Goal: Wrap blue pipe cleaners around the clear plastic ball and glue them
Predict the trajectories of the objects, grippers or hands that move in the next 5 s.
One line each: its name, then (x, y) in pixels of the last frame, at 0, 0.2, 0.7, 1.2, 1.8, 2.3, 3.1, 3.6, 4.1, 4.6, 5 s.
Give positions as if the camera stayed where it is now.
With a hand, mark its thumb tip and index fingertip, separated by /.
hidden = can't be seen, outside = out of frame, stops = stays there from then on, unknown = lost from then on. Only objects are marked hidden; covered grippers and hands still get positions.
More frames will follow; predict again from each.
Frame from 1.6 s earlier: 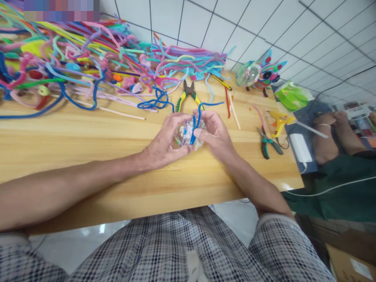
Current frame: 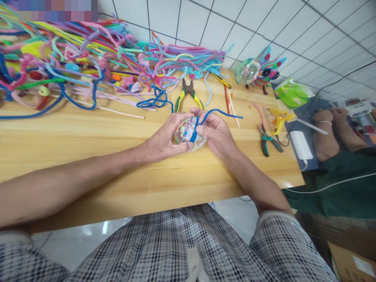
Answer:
blue pipe cleaner: (197, 127) (197, 128) (196, 128) (196, 129) (197, 131) (197, 129) (198, 131) (196, 131) (196, 132) stops
right hand: (194, 129)/(198, 123) (194, 130)/(197, 123) (195, 126)/(198, 124) (194, 129)/(201, 124) (196, 126)/(200, 124) (198, 123)/(200, 126) (197, 122)/(202, 125) (196, 125)/(200, 127) (198, 126)/(200, 129) (197, 128)/(201, 131) (195, 130)/(199, 123)

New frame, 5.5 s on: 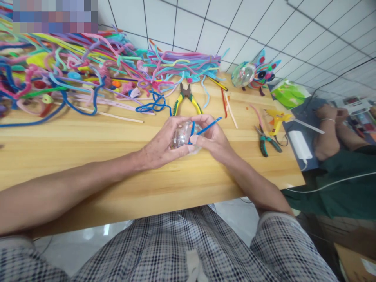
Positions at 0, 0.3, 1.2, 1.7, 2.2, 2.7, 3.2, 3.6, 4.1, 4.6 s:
left hand: (192, 151)/(192, 121) (191, 147)/(190, 122) (193, 155)/(198, 128) (192, 152)/(196, 127) (190, 146)/(193, 127) (189, 154)/(193, 123) stops
right hand: (187, 139)/(192, 121) (194, 128)/(201, 128) (190, 132)/(198, 135) (189, 133)/(198, 134) (189, 130)/(198, 130) (192, 132)/(191, 118) (186, 141)/(188, 120) (188, 142)/(187, 119) (190, 140)/(188, 120) (191, 138)/(191, 121)

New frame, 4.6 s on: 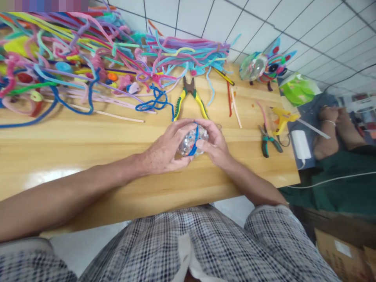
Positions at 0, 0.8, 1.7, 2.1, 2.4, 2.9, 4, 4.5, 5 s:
clear plastic ball: (193, 140) (192, 142) (193, 142) (191, 141) (192, 143) (192, 142) (189, 134) stops
blue pipe cleaner: (196, 139) (193, 138) (194, 139) (192, 137) (194, 140) (194, 139) (189, 131) stops
yellow hot glue gun: (284, 117) (284, 117) (284, 117) (284, 117) (287, 118) hidden (233, 142) stops
left hand: (191, 156)/(200, 128) (193, 153)/(198, 132) (191, 154)/(198, 131) (189, 150)/(194, 126) (190, 154)/(196, 130) (191, 154)/(195, 130) (189, 146)/(190, 118) stops
right hand: (196, 144)/(195, 122) (199, 141)/(193, 124) (194, 147)/(193, 124) (252, 110)/(235, 111) (279, 123)/(278, 129) unknown

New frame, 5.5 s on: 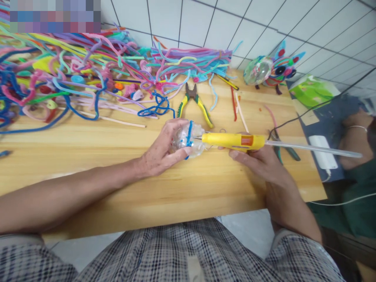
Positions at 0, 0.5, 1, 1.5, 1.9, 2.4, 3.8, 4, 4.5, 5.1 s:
right hand: (226, 156)/(220, 151) (226, 156)/(220, 154) (227, 159)/(225, 156) (228, 156)/(226, 156) (229, 156)/(226, 156) (228, 157)/(226, 156) (227, 157)/(229, 158) stops

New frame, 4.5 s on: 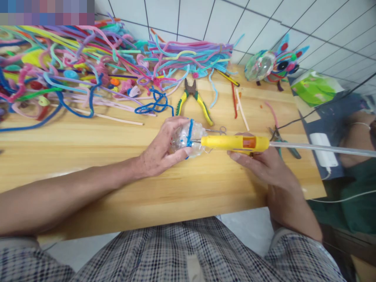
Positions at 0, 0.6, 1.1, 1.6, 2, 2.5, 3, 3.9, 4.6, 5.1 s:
yellow hot glue gun: (239, 143) (238, 144) (239, 143) (238, 143) (318, 99) (305, 119) stops
small metal scissors: (218, 131) (218, 131) (218, 131) (218, 131) (218, 131) (218, 131) (218, 131) (214, 133) (210, 142) (204, 145)
right hand: (229, 155)/(230, 157) (229, 155)/(230, 157) (230, 156)/(230, 156) (229, 156)/(229, 155) (289, 110)/(282, 114) (295, 119)/(294, 121) (293, 141)/(294, 146) (216, 133)/(216, 135) (217, 143)/(211, 144) (205, 144)/(199, 148)

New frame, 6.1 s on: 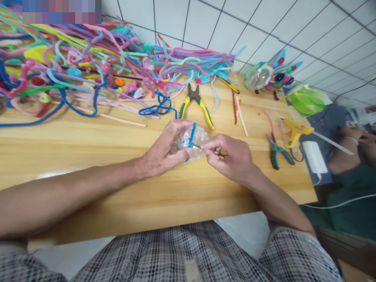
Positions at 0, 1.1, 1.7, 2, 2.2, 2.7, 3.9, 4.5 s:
clear plastic ball: (192, 142) (192, 142) (192, 142) (192, 142) (192, 142) (196, 151) (198, 160) (198, 161)
blue pipe cleaner: (192, 138) (191, 138) (192, 138) (192, 138) (191, 137) (198, 147) (199, 153) (199, 153)
small metal scissors: (207, 149) (207, 150) (208, 151) (209, 152) (211, 154) (234, 129) (227, 129) (227, 129)
tangled blue pipe cleaner: (159, 107) (159, 107) (159, 107) (159, 107) (159, 107) (159, 107) (187, 81) (213, 91)
left hand: (191, 152)/(194, 127) (191, 152)/(194, 127) (191, 151)/(194, 127) (191, 151)/(195, 127) (191, 150)/(193, 127) (194, 164)/(201, 138) (196, 168)/(206, 140) (197, 167)/(205, 143)
right hand: (208, 148)/(201, 152) (207, 149)/(202, 153) (208, 150)/(202, 154) (207, 150)/(201, 154) (215, 151)/(211, 154) (231, 128)/(229, 127) (212, 81)/(218, 88) (228, 95)/(235, 101)

